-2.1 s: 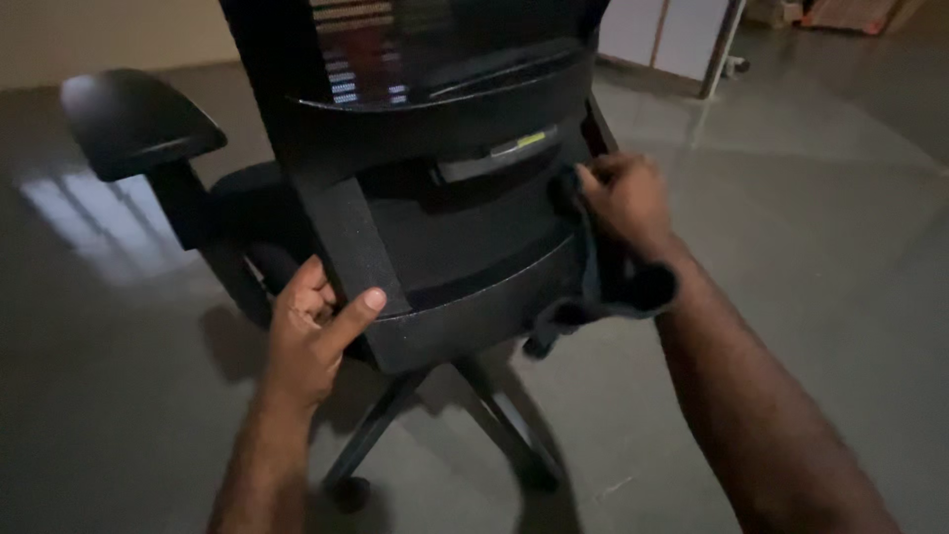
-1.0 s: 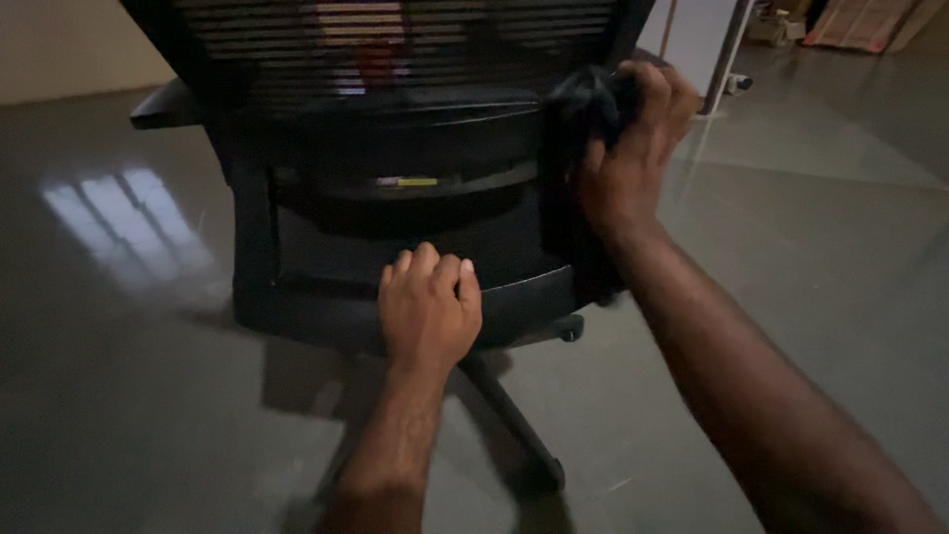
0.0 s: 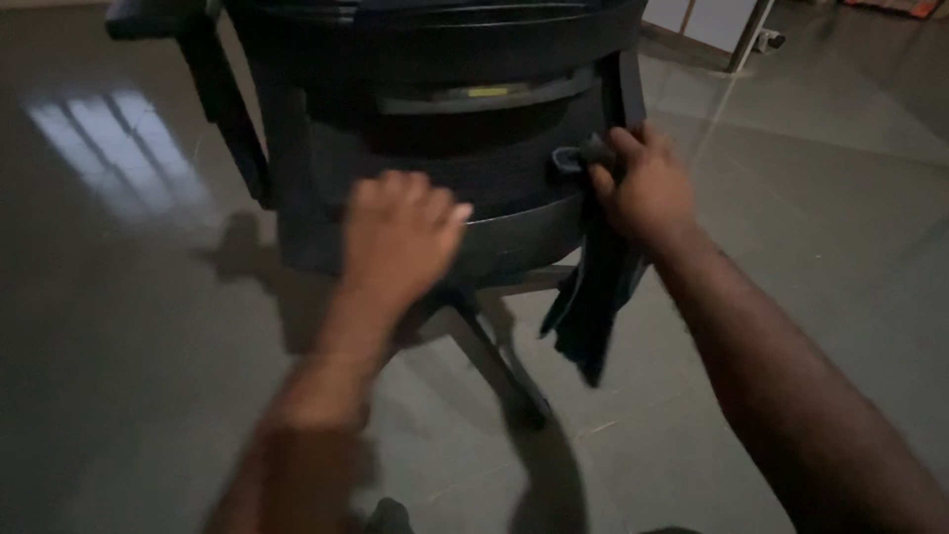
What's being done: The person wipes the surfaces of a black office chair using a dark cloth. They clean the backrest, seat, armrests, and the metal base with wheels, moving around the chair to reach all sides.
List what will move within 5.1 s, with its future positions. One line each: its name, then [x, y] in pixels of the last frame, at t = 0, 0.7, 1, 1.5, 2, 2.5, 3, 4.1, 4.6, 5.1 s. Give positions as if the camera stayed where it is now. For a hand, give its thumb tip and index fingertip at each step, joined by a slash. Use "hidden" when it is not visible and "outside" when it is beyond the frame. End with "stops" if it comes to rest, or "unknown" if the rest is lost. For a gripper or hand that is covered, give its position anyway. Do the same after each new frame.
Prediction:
black office chair: [437, 156] [419, 161] [425, 167] [429, 155] [432, 156] [420, 159] [414, 163] [412, 162] [411, 164] [410, 175]
dark cloth: [596, 260] [505, 302] [610, 253] [526, 228] [620, 229] [517, 307] [593, 219] [430, 162] [525, 265] [575, 205]
left hand: [467, 211]/[439, 207] [446, 219]/[433, 211] [449, 235]/[441, 231] [469, 217]/[457, 212] [480, 238]/[469, 230] [470, 220]/[458, 199] [455, 203]/[333, 121] [397, 193]/[427, 218] [441, 208]/[425, 218] [440, 203]/[423, 210]
right hand: [595, 172]/[614, 133] [493, 228]/[502, 200] [613, 166]/[629, 133] [499, 204]/[509, 179] [613, 147]/[625, 132] [496, 212]/[508, 196] [579, 163]/[594, 144] [354, 59]/[346, 37] [521, 208]/[518, 175] [561, 180]/[577, 145]

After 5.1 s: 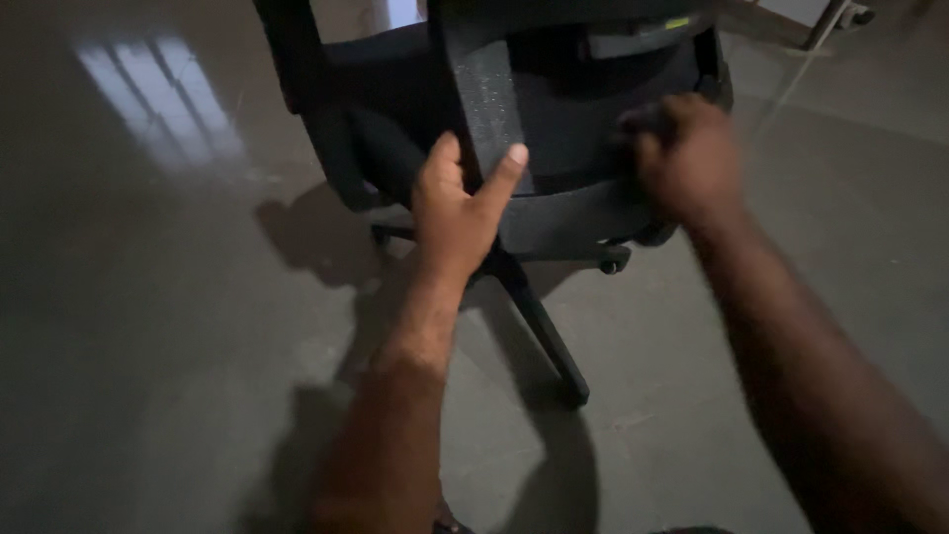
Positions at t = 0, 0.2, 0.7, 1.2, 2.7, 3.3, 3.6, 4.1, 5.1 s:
black office chair: [492, 119] [489, 115] [487, 113] [481, 75] [455, 64] [473, 68] [472, 82] [481, 78] [487, 65]
dark cloth: [649, 171] [570, 278] [656, 220] [588, 227] outside [582, 176] [605, 89] [678, 83] [598, 132]
left hand: [523, 151]/[500, 159] [497, 147]/[477, 150] [431, 142]/[433, 146] [456, 116]/[484, 147] [539, 192]/[497, 138] [490, 190]/[490, 158] [525, 181]/[485, 181] [520, 185]/[505, 157] [516, 180]/[500, 156]
right hand: [639, 142]/[661, 103] [532, 173]/[544, 150] [660, 122]/[687, 91] [608, 198]/[650, 132] outside [648, 69]/[645, 34] outside outside [645, 68]/[652, 25]

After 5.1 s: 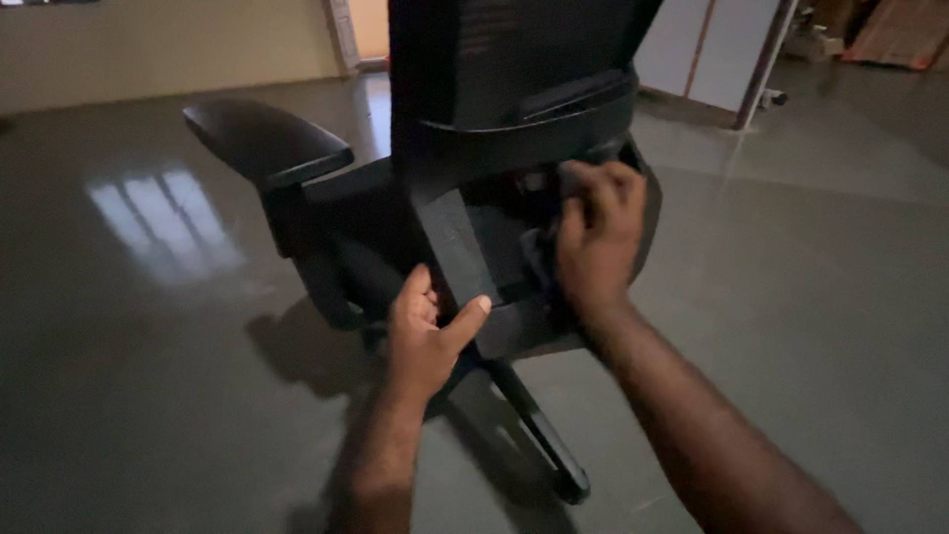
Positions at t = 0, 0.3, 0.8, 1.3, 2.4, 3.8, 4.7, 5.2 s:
black office chair: [452, 215] [451, 217] [460, 217] [477, 224] [476, 248] [442, 257] stops
dark cloth: [552, 252] [572, 270] [508, 332] [647, 272] [631, 312] [578, 260] [549, 278] [546, 283]
left hand: [486, 301]/[471, 282] [484, 303]/[470, 283] [476, 291]/[470, 291] [462, 302]/[459, 297] [384, 237]/[301, 214] [522, 229]/[475, 198] [508, 251]/[471, 201] [482, 231]/[503, 205]
right hand: [581, 201]/[579, 172] [595, 209]/[591, 179] [507, 290]/[515, 275] [633, 183]/[638, 184] [621, 234]/[634, 220] [501, 135]/[499, 123] [500, 149]/[505, 150] [433, 145]/[453, 155]

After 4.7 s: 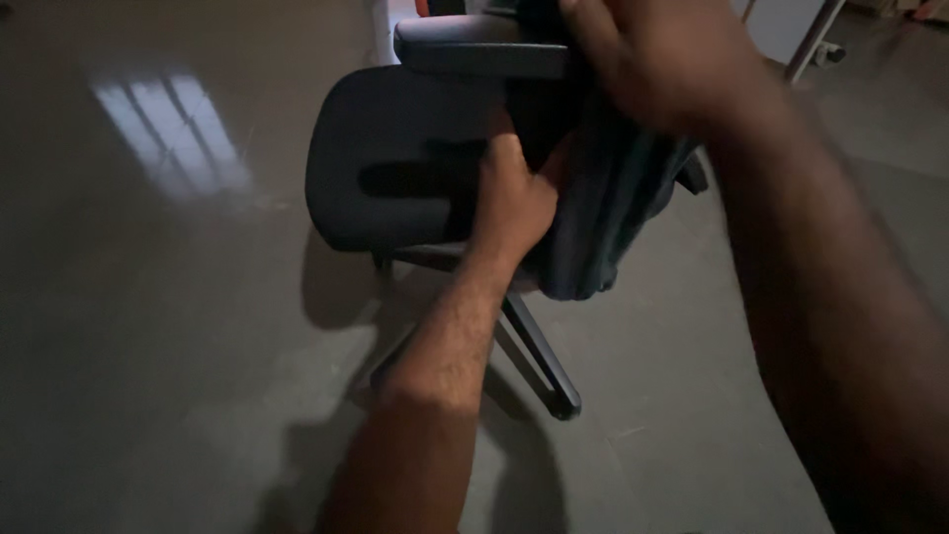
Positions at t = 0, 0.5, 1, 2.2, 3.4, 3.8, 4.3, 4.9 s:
black office chair: [474, 156] [474, 159] [477, 159] [528, 170] [544, 167] [537, 170] stops
dark cloth: [608, 178] [605, 182] hidden [657, 169] [684, 187] [623, 176] [721, 155] [620, 193]
left hand: [554, 156]/[520, 96] [530, 129]/[551, 107] [584, 133]/[573, 100] [565, 11]/[542, 38] [599, 24]/[581, 77] [587, 21]/[572, 62] [586, 25]/[586, 28] [566, 23]/[557, 77]
right hand: [582, 14]/[581, 22] outside/[520, 23] unknown

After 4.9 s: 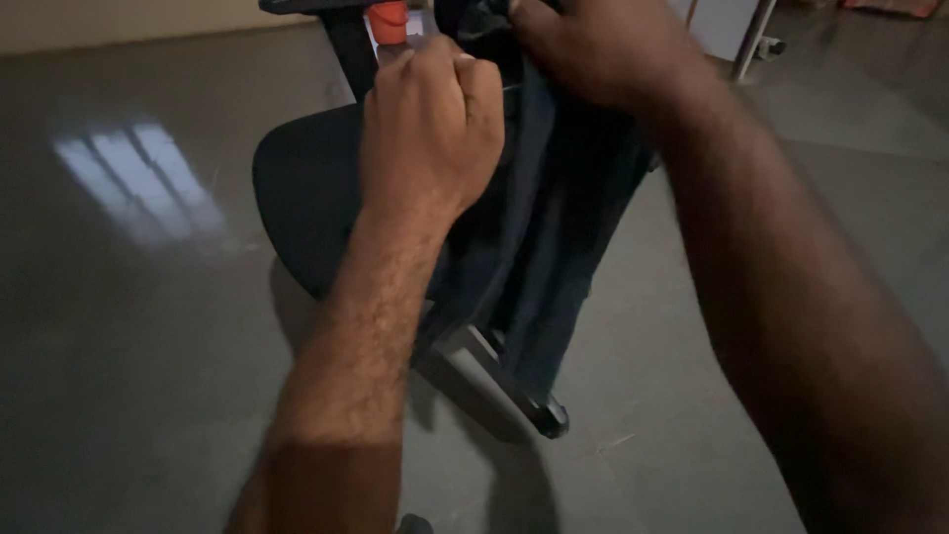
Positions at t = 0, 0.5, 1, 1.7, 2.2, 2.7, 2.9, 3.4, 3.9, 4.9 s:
black office chair: [460, 193] [460, 190] [472, 193] [478, 183] [482, 181] [477, 181] [479, 177] [476, 189] [463, 187] [444, 175]
dark cloth: [549, 208] [536, 190] [592, 198] [607, 221] [561, 154] [654, 200] [619, 98] [636, 218] [561, 139] [508, 220]
left hand: [467, 52]/[469, 103] [436, 50]/[449, 79] [505, 55]/[512, 81] [509, 68]/[517, 70] [471, 64]/[493, 76] [476, 72]/[501, 63] [458, 71]/[479, 52] [480, 81]/[504, 64] [447, 72]/[470, 75] [427, 69]/[457, 71]
right hand: [520, 6]/[522, 11] [480, 50]/[472, 36] outside/[655, 1] outside [542, 23]/[546, 18] [657, 2]/[646, 17] [557, 19]/[551, 12] [629, 8]/[628, 29] [532, 39]/[524, 35] [483, 85]/[481, 60]

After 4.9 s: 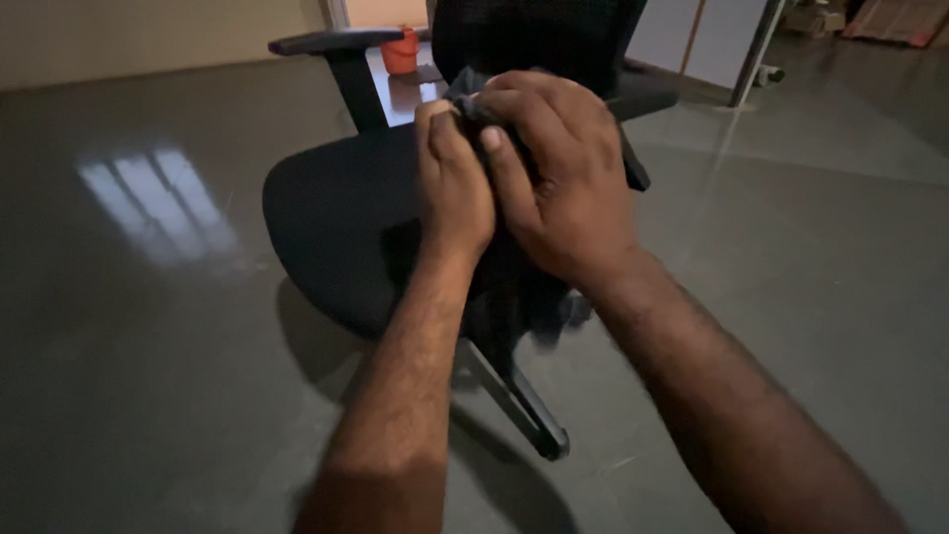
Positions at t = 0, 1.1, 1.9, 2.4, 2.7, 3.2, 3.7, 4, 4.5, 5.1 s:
black office chair: [460, 208] [478, 202] [488, 202] [485, 197] [490, 193] [502, 194] [504, 192] [502, 190] [491, 192] [502, 185]
dark cloth: [519, 252] [585, 170] [569, 299] [541, 313] [595, 249] [560, 325] [595, 275] [612, 248] [569, 307] [586, 343]
left hand: [445, 113]/[473, 114] [540, 96]/[503, 81] [554, 117]/[549, 91] [574, 115]/[564, 92] [573, 115]/[566, 94] [545, 102]/[546, 101] [541, 97]/[544, 102] [542, 97]/[549, 97] [560, 133]/[582, 99] [581, 125]/[600, 90]
right hand: [495, 132]/[494, 109] [564, 190]/[589, 143] [556, 263]/[543, 241] [560, 262]/[560, 256] [608, 218]/[623, 202] [602, 262]/[603, 251] [585, 249]/[602, 221] [610, 225]/[649, 196] [558, 264]/[622, 224] [574, 249]/[602, 217]

